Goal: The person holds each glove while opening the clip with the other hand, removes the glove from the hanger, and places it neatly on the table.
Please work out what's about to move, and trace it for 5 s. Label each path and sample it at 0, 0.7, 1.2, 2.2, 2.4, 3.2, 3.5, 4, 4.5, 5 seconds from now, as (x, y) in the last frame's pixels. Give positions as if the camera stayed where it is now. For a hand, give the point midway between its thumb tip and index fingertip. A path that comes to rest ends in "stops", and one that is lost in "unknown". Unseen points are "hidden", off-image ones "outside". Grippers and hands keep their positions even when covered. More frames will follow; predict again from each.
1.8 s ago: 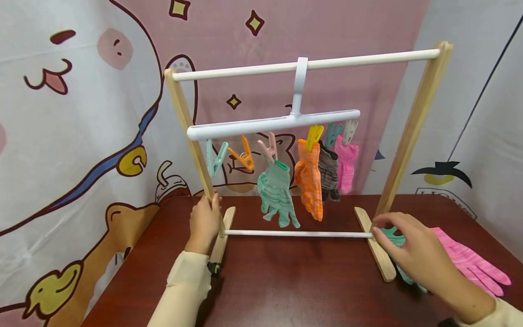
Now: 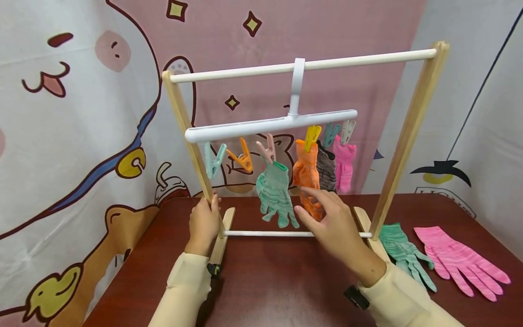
light green knit glove: (275, 193) (275, 193) (278, 200) (282, 204) (282, 204) (282, 204) (282, 204) (281, 204) (278, 209) (278, 208)
pale pink clothes clip: (268, 150) (268, 150) (268, 150) hidden hidden (283, 153) (285, 153) (284, 154) (281, 155) (275, 151)
left hand: (222, 196) (222, 195) (222, 195) (214, 184) (239, 183) (290, 143) (296, 140) (294, 145) (291, 143) (260, 158)
right hand: (304, 200) (288, 198) (285, 207) (282, 215) (281, 215) (281, 213) (281, 213) (281, 212) (282, 220) (284, 222)

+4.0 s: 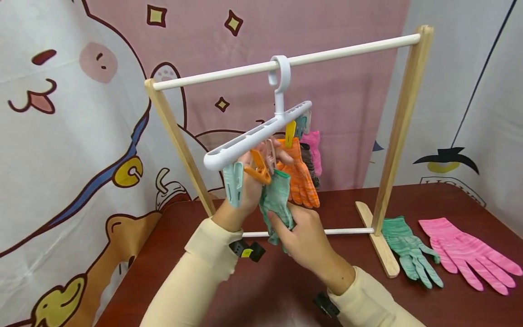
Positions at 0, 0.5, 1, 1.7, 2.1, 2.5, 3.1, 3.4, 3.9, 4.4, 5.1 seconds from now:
light green knit glove: (275, 204) (273, 210) (273, 210) (274, 211) (274, 212) (274, 213) (300, 234) (319, 240) (333, 255) (348, 265) (348, 269)
left hand: (277, 145) (274, 144) (249, 160) (205, 184) (220, 207) stops
right hand: (273, 213) (274, 222) (276, 224) (277, 225) (277, 226) (278, 225) (300, 237) (319, 239) (336, 251) (353, 249) (358, 262)

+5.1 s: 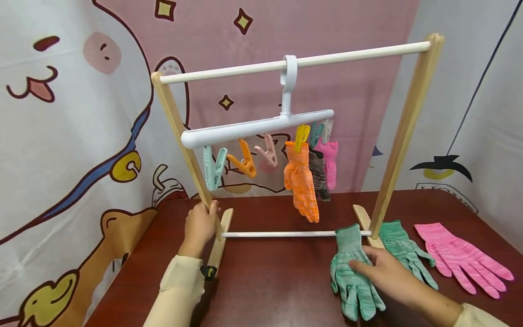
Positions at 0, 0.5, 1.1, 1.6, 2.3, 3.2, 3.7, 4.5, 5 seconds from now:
light green knit glove: (352, 270) (355, 278) (353, 280) (355, 281) (345, 278) stops
right hand: (357, 264) (366, 270) (371, 278) (375, 280) (375, 273) (331, 223) (329, 206) (314, 198) (306, 212)

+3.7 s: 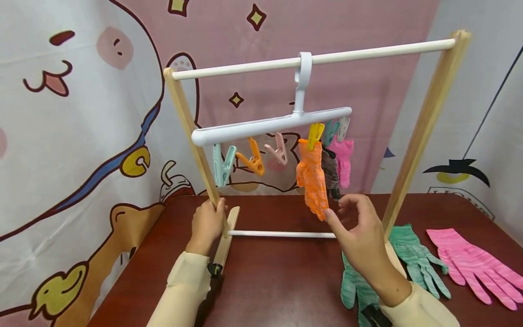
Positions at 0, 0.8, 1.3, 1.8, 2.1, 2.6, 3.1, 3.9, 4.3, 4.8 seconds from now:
orange knit glove: (312, 179) (311, 178) (303, 185) (309, 192) (314, 195) (323, 200) (320, 200) stops
left hand: (230, 203) (229, 202) (230, 203) (230, 203) (230, 203) (230, 203) (230, 203) (238, 186) (286, 170) (320, 147)
right hand: (339, 208) (323, 200) (315, 213) (320, 214) (324, 206) (330, 204) (318, 207) (317, 209) stops

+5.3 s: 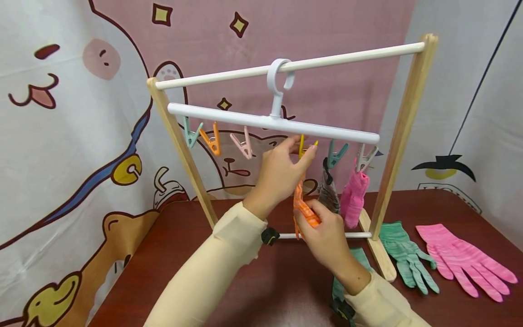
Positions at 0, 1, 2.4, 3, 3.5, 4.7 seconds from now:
orange knit glove: (303, 208) (304, 209) (293, 232) stops
left hand: (318, 141) (317, 153) (324, 147) (306, 158) (259, 177) (217, 201)
right hand: (301, 212) (301, 215) (296, 225) (299, 224) (300, 226) (296, 229)

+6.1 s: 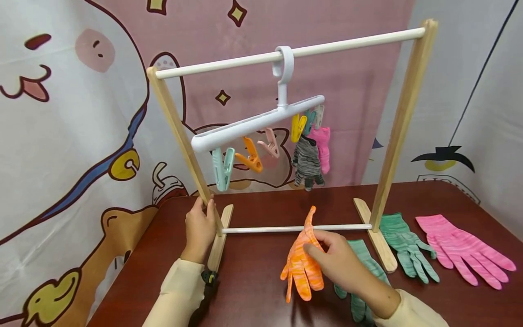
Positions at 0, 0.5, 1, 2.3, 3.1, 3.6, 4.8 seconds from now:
orange knit glove: (302, 260) (291, 264) (293, 272) (299, 275) stops
right hand: (306, 245) (305, 263) (309, 270) (317, 270) (323, 279) (321, 277) (323, 212)

